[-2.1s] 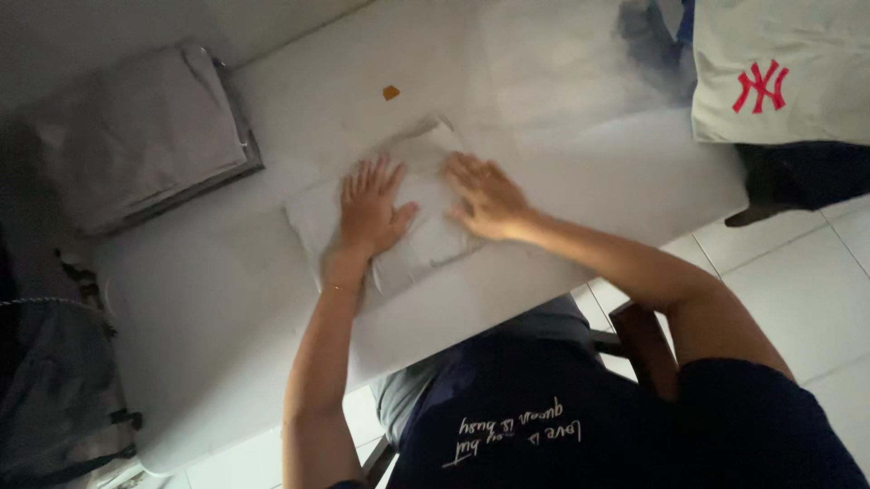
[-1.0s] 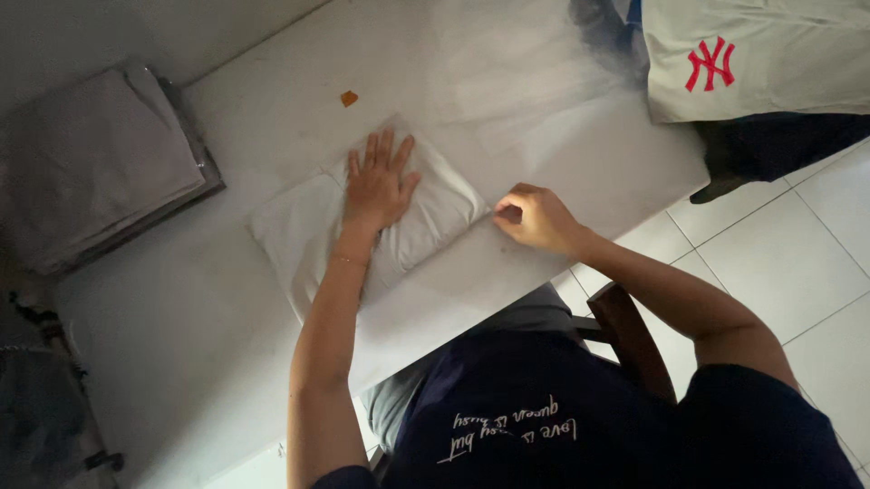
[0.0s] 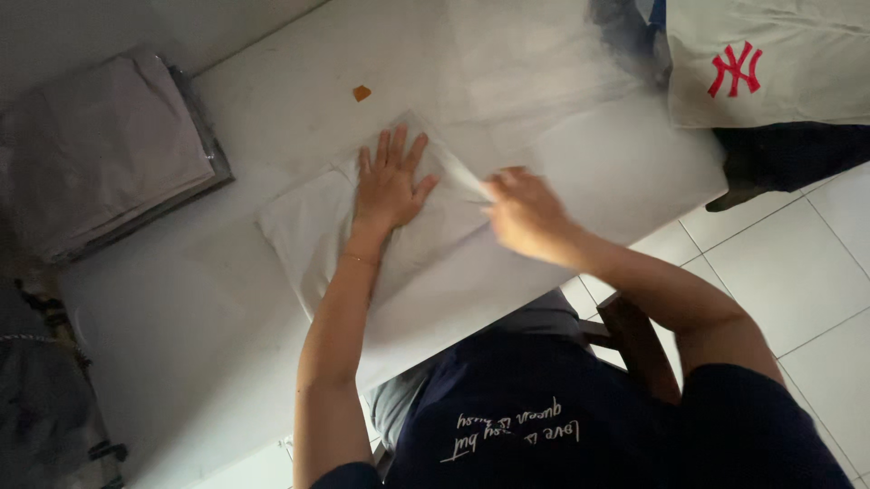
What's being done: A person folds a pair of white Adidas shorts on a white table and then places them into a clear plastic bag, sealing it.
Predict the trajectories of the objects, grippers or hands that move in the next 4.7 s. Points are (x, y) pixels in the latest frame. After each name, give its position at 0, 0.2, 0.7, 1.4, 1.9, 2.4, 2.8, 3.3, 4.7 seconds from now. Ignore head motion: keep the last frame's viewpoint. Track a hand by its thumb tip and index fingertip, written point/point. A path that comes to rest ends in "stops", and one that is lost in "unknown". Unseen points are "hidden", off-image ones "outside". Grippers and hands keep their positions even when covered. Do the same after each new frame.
left hand: (435, 176)/(423, 138) (425, 182)/(419, 137) (398, 176)/(396, 152) (318, 316)/(312, 323) (312, 323)/(291, 336) (362, 213)/(337, 179) (304, 210)/(272, 188) (268, 217)/(247, 221) (350, 219)/(320, 188)
right hand: (489, 208)/(485, 189) (406, 225)/(386, 182) (454, 162)/(455, 117) (354, 192)/(343, 163) (352, 193)/(343, 163) (357, 187)/(350, 155) (391, 154)/(388, 118) (390, 138)/(416, 101) (422, 188)/(422, 141)

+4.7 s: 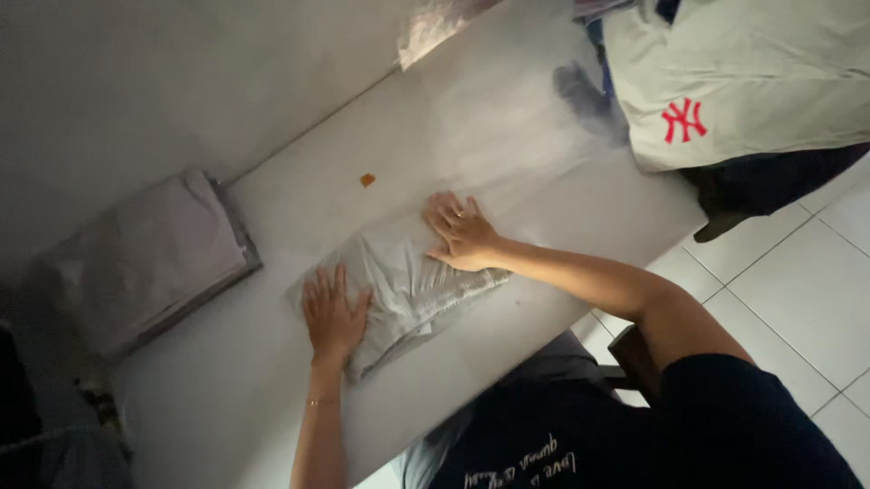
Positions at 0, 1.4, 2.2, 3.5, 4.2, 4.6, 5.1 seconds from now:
white shorts: (398, 283) (395, 284) (395, 284) (395, 284) (394, 279) (454, 232) (431, 252)
clear plastic bag: hidden (528, 111) (359, 279) (357, 282) (267, 326) (295, 349) (279, 347)
left hand: (368, 290)/(340, 266) (494, 108)/(493, 106) (251, 324)/(272, 308) (382, 281)/(384, 279) (295, 289)/(285, 286) (352, 310)/(353, 302) (336, 314)/(341, 305)
right hand: (429, 255)/(426, 214) (560, 114)/(566, 75) (452, 252)/(444, 229) (420, 246)/(419, 243) (441, 259)/(459, 232) (504, 186)/(511, 155) (416, 285)/(422, 278)

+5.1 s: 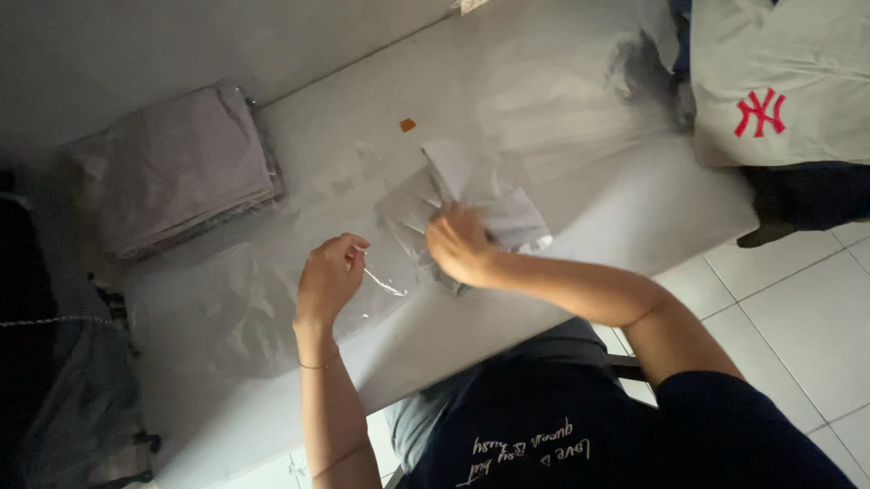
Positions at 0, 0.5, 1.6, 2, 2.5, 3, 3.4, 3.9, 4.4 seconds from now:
white shorts: (462, 212) (463, 216) (465, 218) (483, 210) (501, 191) (499, 238) (469, 245) (441, 228) (434, 264)
clear plastic bag: (299, 278) (301, 282) (303, 285) (316, 283) (352, 282) (351, 253) (341, 263) (345, 237) (330, 280)
left hand: (360, 256)/(366, 248) (362, 261)/(369, 251) (370, 257)/(375, 244) (381, 255)/(385, 238) (428, 262)/(436, 246) (401, 236)/(395, 226) (412, 246)/(416, 234) (365, 240)/(367, 231) (441, 235)/(417, 217)
right hand: (442, 242)/(449, 237) (431, 244)/(462, 213) (453, 249)/(457, 206) (487, 203)/(491, 190) (514, 189)/(521, 176) (508, 233)/(503, 221) (460, 234)/(440, 229) (451, 220)/(447, 215) (428, 237)/(430, 228)

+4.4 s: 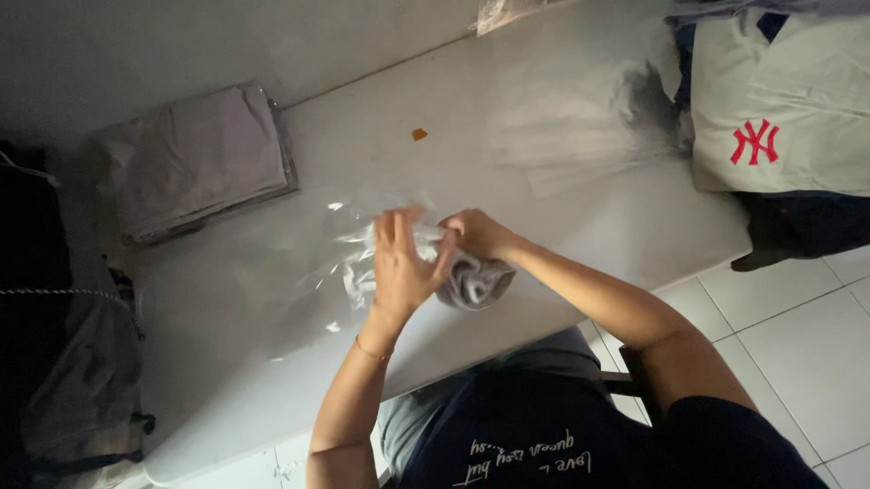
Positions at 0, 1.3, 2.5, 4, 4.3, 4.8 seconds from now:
white shorts: (438, 269) (393, 281) (404, 228) (433, 231) (441, 235) (441, 232)
clear plastic bag: (340, 272) (371, 254) (425, 223) (434, 230) (440, 237) (455, 234)
left hand: (448, 236)/(426, 217) (528, 248)/(534, 244) (452, 293)/(460, 264) (478, 306)/(465, 281) (330, 254)/(327, 257) (366, 283)/(360, 259)
right hand: (433, 241)/(435, 234) (420, 260)/(390, 261) (433, 211)/(430, 195) (442, 225)/(431, 202) (454, 279)/(438, 266) (467, 271)/(449, 260)

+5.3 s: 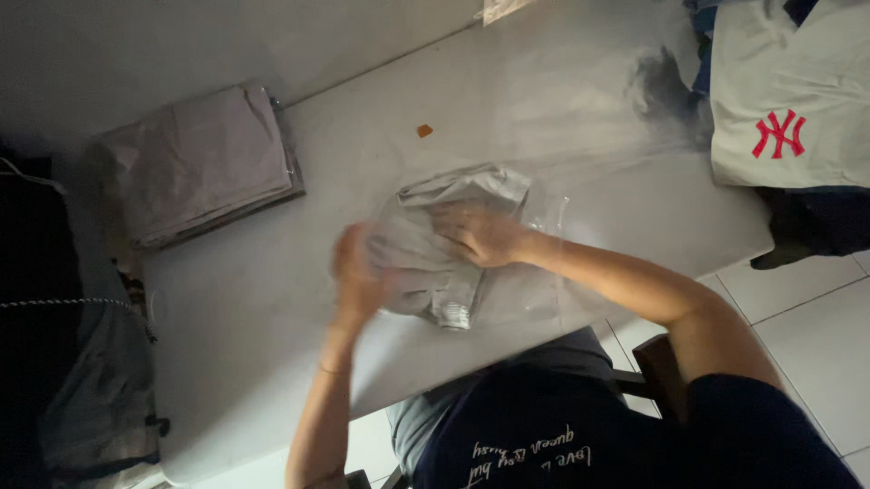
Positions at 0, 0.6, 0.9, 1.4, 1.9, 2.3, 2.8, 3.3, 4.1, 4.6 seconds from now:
white shorts: (442, 242) (434, 236) (436, 237) (437, 233) (419, 241) (420, 243) (420, 243) (421, 242) (413, 242) (414, 252)
clear plastic bag: (459, 247) (448, 243) (452, 242) (453, 236) (450, 245) (440, 233) (452, 237) (453, 236) (447, 239) (442, 251)
left hand: (403, 264)/(371, 224) (453, 285)/(446, 245) (456, 285)/(444, 243) (471, 256)/(459, 213) (530, 164)/(530, 160) (465, 133)/(467, 127) (440, 143)/(438, 124) (430, 151)/(418, 172) (399, 245)/(382, 233) (400, 266)/(365, 238)
right hand: (443, 247)/(429, 230) (402, 202)/(417, 161) (419, 201)/(413, 170) (495, 252)/(500, 219) (478, 252)/(469, 224) (509, 191)/(520, 176) (501, 170)/(509, 149) (554, 193)/(556, 192) (460, 223)/(467, 196) (447, 277)/(414, 243)

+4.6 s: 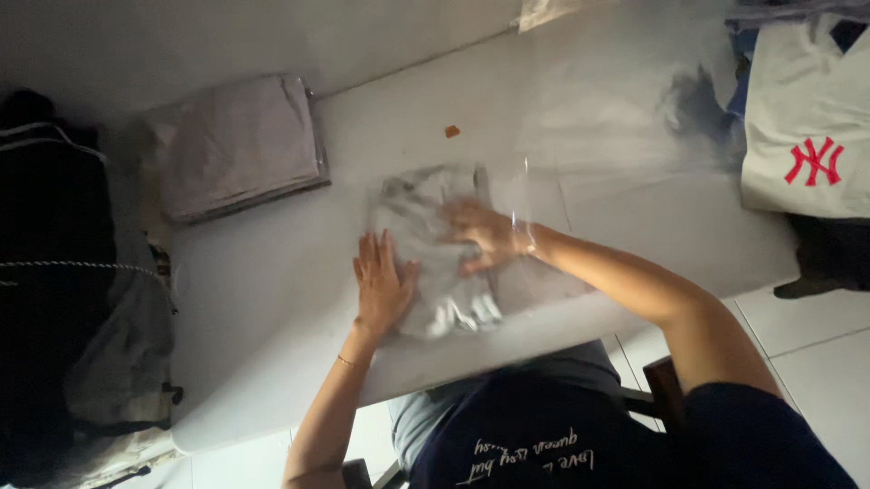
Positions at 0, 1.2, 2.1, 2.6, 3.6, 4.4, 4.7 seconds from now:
white shorts: (432, 250) (439, 290) (437, 287) (433, 288) (429, 288) (434, 257) (473, 227)
clear plastic bag: (459, 251) (447, 289) (447, 287) (444, 287) (445, 286) (463, 269) (487, 261)
left hand: (417, 263)/(386, 232) (348, 231)/(339, 231) (355, 230)/(352, 229) (338, 224)/(342, 228) (342, 224)/(354, 224) (398, 172)/(381, 156) (509, 275)/(492, 221)
right hand: (462, 277)/(433, 241) (405, 276)/(382, 230) (391, 277)/(366, 227) (388, 276)/(350, 232) (381, 270)/(349, 242) (472, 285)/(443, 242) (484, 294)/(475, 263)

